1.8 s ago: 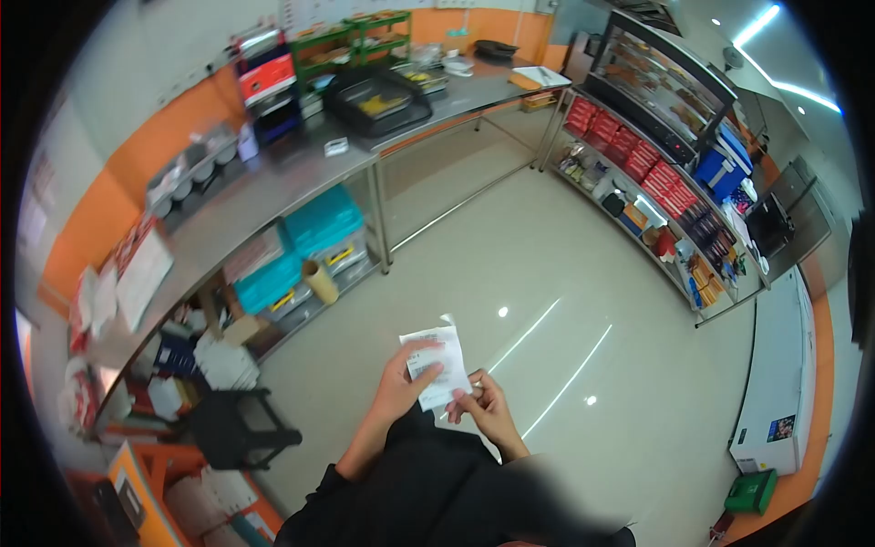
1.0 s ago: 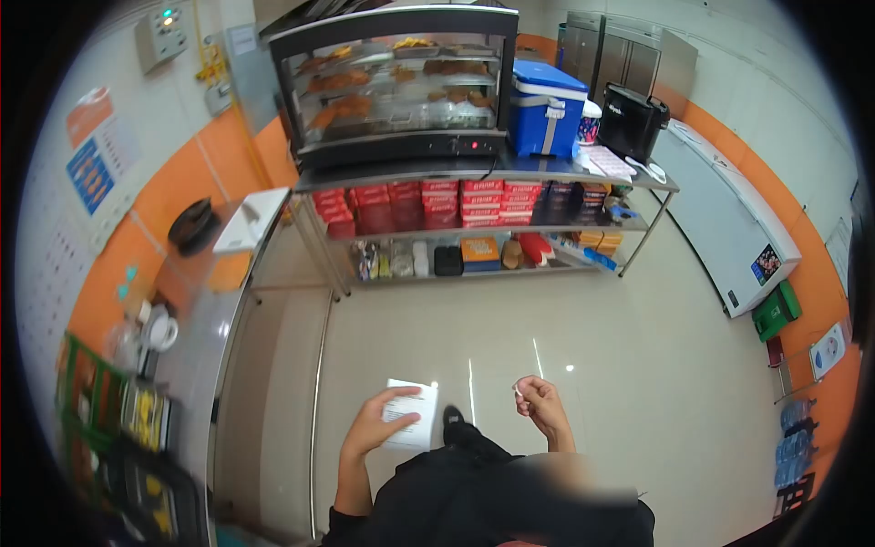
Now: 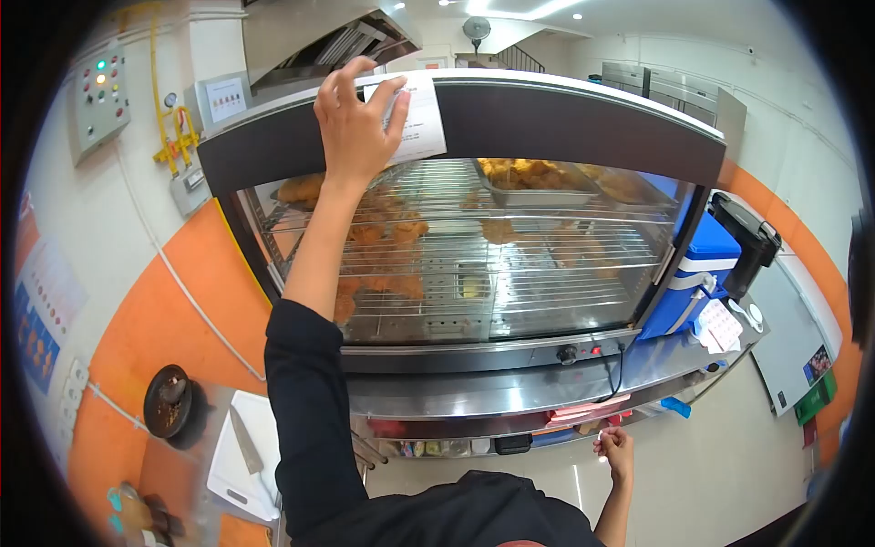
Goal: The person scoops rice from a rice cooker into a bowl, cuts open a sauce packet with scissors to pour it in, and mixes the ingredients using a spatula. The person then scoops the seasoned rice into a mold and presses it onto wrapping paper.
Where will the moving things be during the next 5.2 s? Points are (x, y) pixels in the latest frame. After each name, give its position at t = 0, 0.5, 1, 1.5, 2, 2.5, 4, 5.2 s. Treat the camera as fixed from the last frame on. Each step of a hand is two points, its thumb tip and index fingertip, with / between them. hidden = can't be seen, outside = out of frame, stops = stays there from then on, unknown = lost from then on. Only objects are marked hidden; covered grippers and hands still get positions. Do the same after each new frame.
white paper receipt: (405, 119) (401, 115) (426, 104) (552, 134) hidden hidden hidden hidden
small white paper scrap: (602, 436) (571, 407) (568, 403) (592, 385) (613, 369) hidden hidden hidden
steel mixing bowl: hidden hidden hidden hidden hidden hidden (697, 369) (770, 312)
blue plastic scoop: hidden hidden hidden hidden hidden hidden (698, 366) (770, 314)
cream rice spatula: hidden hidden hidden hidden hidden hidden (709, 359) (775, 313)
left hand: (399, 90)/(397, 71) (411, 93)/(403, 85) (443, 94)/(429, 71) (587, 324)/(587, 313) (710, 401)/(698, 397) (779, 350)/(776, 350) (705, 371)/(698, 376) (777, 324)/(769, 329)
right hand: (602, 431)/(600, 432) (572, 403)/(571, 404) (566, 399)/(567, 400) (627, 425)/(622, 417) (741, 407)/(738, 404) (743, 453)/(740, 456) (749, 359)/(746, 360) (747, 283)/(743, 282)

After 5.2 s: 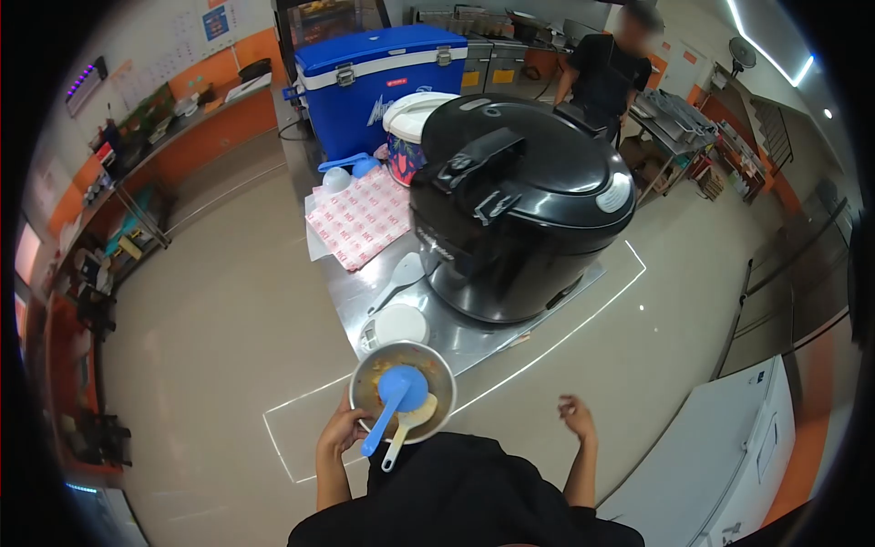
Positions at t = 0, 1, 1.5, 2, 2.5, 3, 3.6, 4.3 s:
steel mixing bowl: (402, 392) (378, 318) stops
blue plastic scoop: (398, 394) (379, 321) stops
cream rice spatula: (407, 424) (395, 343) (393, 353) stops
black rice cooker lid: (526, 157) (542, 152) (606, 54) (616, 69) stops
left hand: (365, 413)/(356, 376) (344, 348)/(333, 343) (368, 421)/(356, 423) (407, 443)/(405, 441) (408, 449)/(410, 448) (386, 500)/(393, 497) (298, 480)/(300, 477) (223, 324)/(227, 327)
right hand: (558, 403)/(560, 393) (467, 84)/(500, 100) (672, 82)/(658, 89) (651, 108)/(642, 112) (637, 122)/(630, 124) (589, 296)/(594, 304) (403, 321)/(408, 320) (305, 342)/(308, 339)

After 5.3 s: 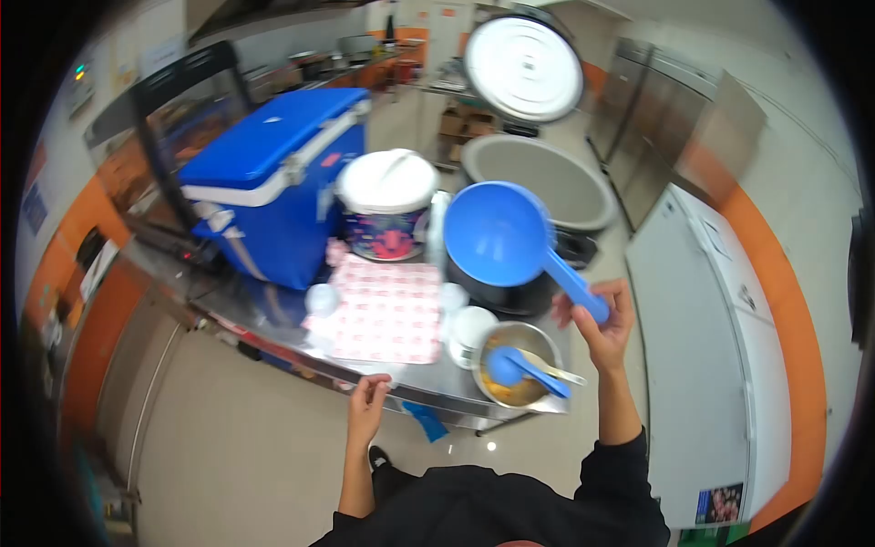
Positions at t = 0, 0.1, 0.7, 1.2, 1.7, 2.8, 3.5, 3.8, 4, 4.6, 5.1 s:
blue plastic scoop: (513, 366) (513, 366) (513, 366) (513, 366) (513, 366) (513, 366) (513, 366) (513, 366) (513, 366) (515, 366) (483, 375)
blue plastic scoop: (503, 239) (617, 313) (674, 279) (590, 172) (489, 196) (533, 239) (543, 245) (539, 236) (538, 216) (580, 274) (514, 336)
left hand: (382, 385)/(386, 379) (434, 387)/(436, 380) (549, 345)/(535, 337) (601, 299)/(587, 293) (591, 261)/(569, 273) (584, 276)/(560, 292) (581, 273)/(560, 282) (580, 273)/(557, 283) (587, 266)/(571, 271) (564, 372)/(548, 390) (539, 409)/(532, 414)
right hand: (566, 305)/(582, 285) (621, 363)/(631, 342) (692, 291)/(686, 288) (634, 170)/(629, 160) (517, 177)/(512, 178) (547, 202)/(544, 204) (560, 207)/(556, 212) (563, 203)/(556, 210) (572, 189)/(561, 197) (641, 259)/(616, 267) (557, 326)/(543, 310)

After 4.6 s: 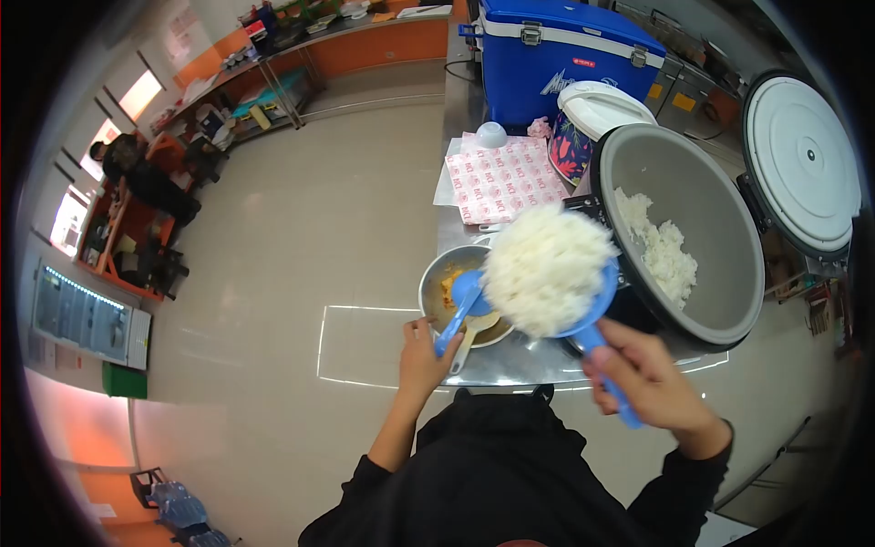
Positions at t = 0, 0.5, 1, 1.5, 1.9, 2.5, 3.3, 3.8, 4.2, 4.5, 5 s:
blue plastic scoop: (469, 297) (452, 270) (449, 269) (452, 274) (465, 289) (465, 293) (465, 294) (463, 294) (461, 295) (464, 294) (444, 287)
blue plastic scoop: (561, 284) (506, 289) (517, 278) (762, 256) (729, 297) (819, 315) hidden hidden (758, 195) (761, 214) (717, 190)
black rice cooker lid: (807, 161) (807, 161) (807, 161) (807, 161) (807, 161) (807, 161) (802, 155) (802, 138) (693, 220) (691, 223) (694, 215)
left hand: (454, 337)/(430, 318) (410, 315)/(410, 318) (412, 316)/(420, 312) (422, 321)/(424, 317) (437, 333)/(433, 327) (447, 338)/(440, 333) (448, 340)/(438, 333) (446, 339)/(433, 334) (446, 339)/(433, 334) (449, 339)/(438, 332) (431, 340)/(423, 334)
right hand: (593, 354)/(573, 316) (519, 327)/(531, 297) (525, 316)/(539, 288) (735, 319)/(737, 297) (770, 237)/(772, 199) unknown

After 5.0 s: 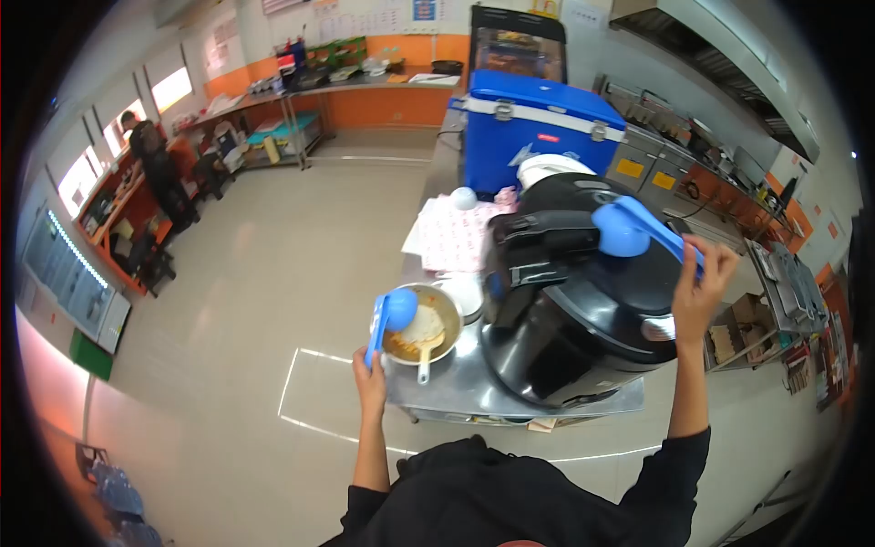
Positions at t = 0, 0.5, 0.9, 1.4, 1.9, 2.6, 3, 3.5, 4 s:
steel mixing bowl: (417, 324) (417, 324) (416, 325) (328, 260) (281, 177) (290, 112) (293, 93) (323, 73) (351, 72)
blue plastic scoop: (394, 312) (408, 302) (423, 278) (429, 276) (442, 317) hidden hidden hidden hidden
cream rice spatula: (427, 349) (427, 349) (437, 345) (327, 283) (288, 188) (300, 112) (301, 81) (323, 71) (348, 68)
left hand: (374, 351)/(369, 347) (374, 361)/(374, 351) (385, 343)/(387, 325) (293, 268)/(307, 258) (264, 188)/(268, 184) (284, 117)/(278, 118) (290, 98)/(284, 98) (319, 76)/(313, 77) (342, 72)/(344, 73)
right hand: (688, 248)/(691, 238) (402, 361)/(407, 348) (406, 325)/(413, 323) (400, 306)/(414, 299) (416, 331)/(428, 327) (306, 104)/(310, 104) (309, 80)/(305, 79) (327, 72)/(326, 70) (349, 67)/(351, 66)

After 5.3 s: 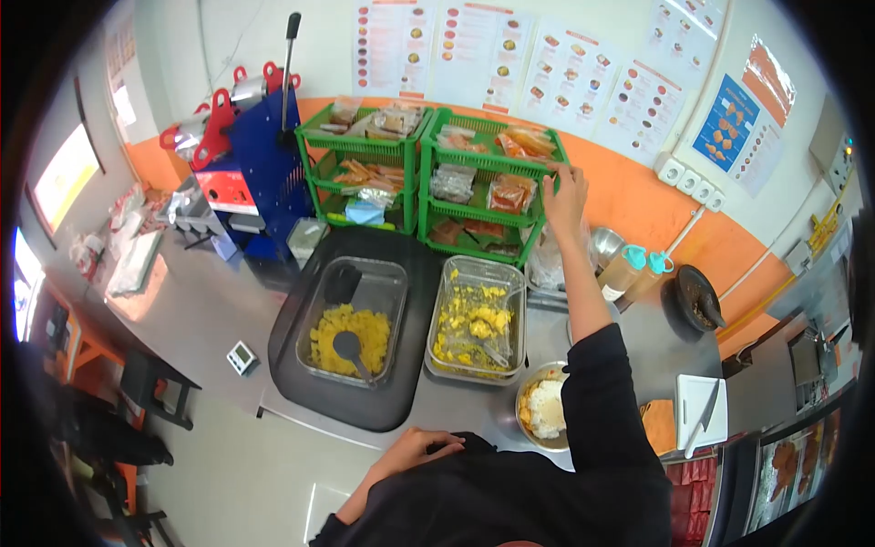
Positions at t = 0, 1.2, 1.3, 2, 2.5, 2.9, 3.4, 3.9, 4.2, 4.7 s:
orange sauce packet: hidden (417, 367) (411, 367) (416, 377) (444, 390) (435, 389) (424, 393) stops
left hand: (456, 449)/(459, 443) (416, 367)/(414, 358) (410, 368)/(407, 358) (417, 371)/(413, 364) (450, 382)/(448, 375) (439, 382)/(437, 376) (431, 385)/(430, 380) stops
right hand: (542, 177)/(547, 176) (571, 372)/(572, 375) (560, 367)/(563, 371) (506, 397)/(505, 397) (503, 395)/(502, 393) (485, 337)/(489, 331) (486, 318)/(486, 316) stops

